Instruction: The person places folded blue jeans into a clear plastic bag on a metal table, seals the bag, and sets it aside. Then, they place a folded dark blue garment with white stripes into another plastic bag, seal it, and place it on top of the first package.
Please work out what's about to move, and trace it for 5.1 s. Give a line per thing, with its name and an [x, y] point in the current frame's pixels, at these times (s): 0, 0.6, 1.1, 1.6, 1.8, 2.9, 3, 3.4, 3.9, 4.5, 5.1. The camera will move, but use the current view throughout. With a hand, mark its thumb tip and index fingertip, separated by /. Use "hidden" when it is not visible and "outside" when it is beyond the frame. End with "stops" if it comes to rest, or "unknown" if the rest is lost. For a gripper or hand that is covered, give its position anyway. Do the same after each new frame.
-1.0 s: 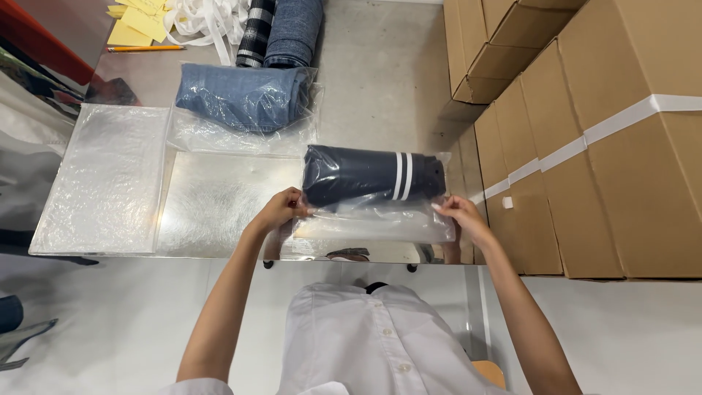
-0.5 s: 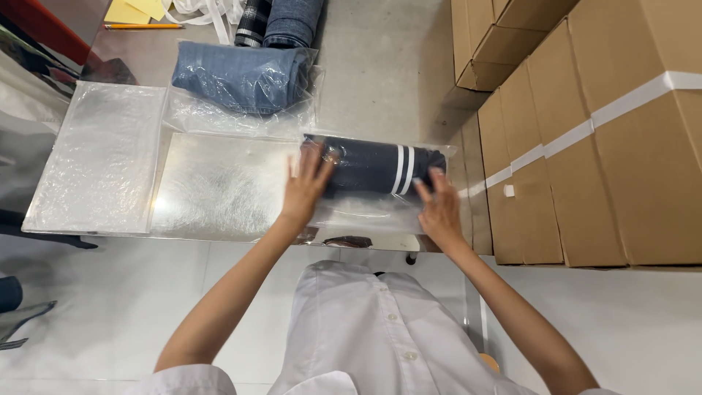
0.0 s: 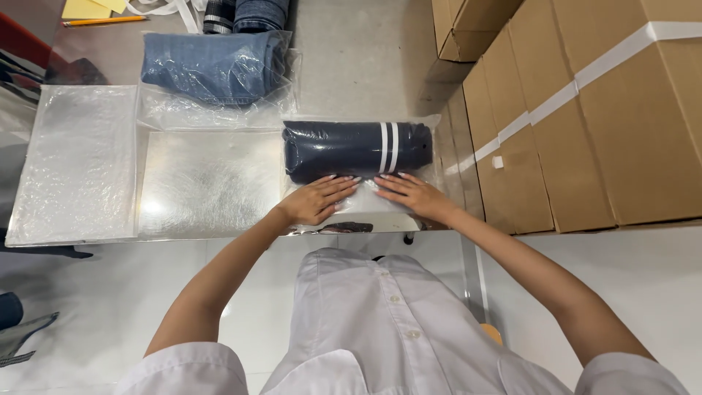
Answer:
bagged dark blue garment with white stripes: [359, 156] [357, 159] [356, 150] [357, 148] [356, 144] [203, 93] [203, 94] [220, 114] [208, 108] [198, 101] [157, 97]
bagged folded blue jeans: [216, 70] [216, 70] [216, 70] [216, 70] [216, 70] [216, 70] [216, 70] [216, 70] [216, 70] [209, 55] [162, 43]
left hand: [340, 206]/[358, 190] [296, 210]/[304, 197] [346, 201]/[355, 181] [306, 197]/[311, 181] [276, 162]/[270, 165] [137, 93]/[131, 83] [144, 93]/[139, 86] [164, 110]/[163, 118] [151, 95]/[127, 87] [144, 64]/[149, 69] [54, 51]/[63, 53]
right hand: [398, 198]/[376, 192] [439, 198]/[422, 198] [364, 199]/[349, 188] [420, 196]/[410, 182] [439, 165]/[452, 152] [258, 89]/[302, 87] [251, 89]/[287, 90] [276, 111]/[294, 117] [247, 96]/[298, 91] [234, 64]/[283, 82] [231, 72]/[250, 71]

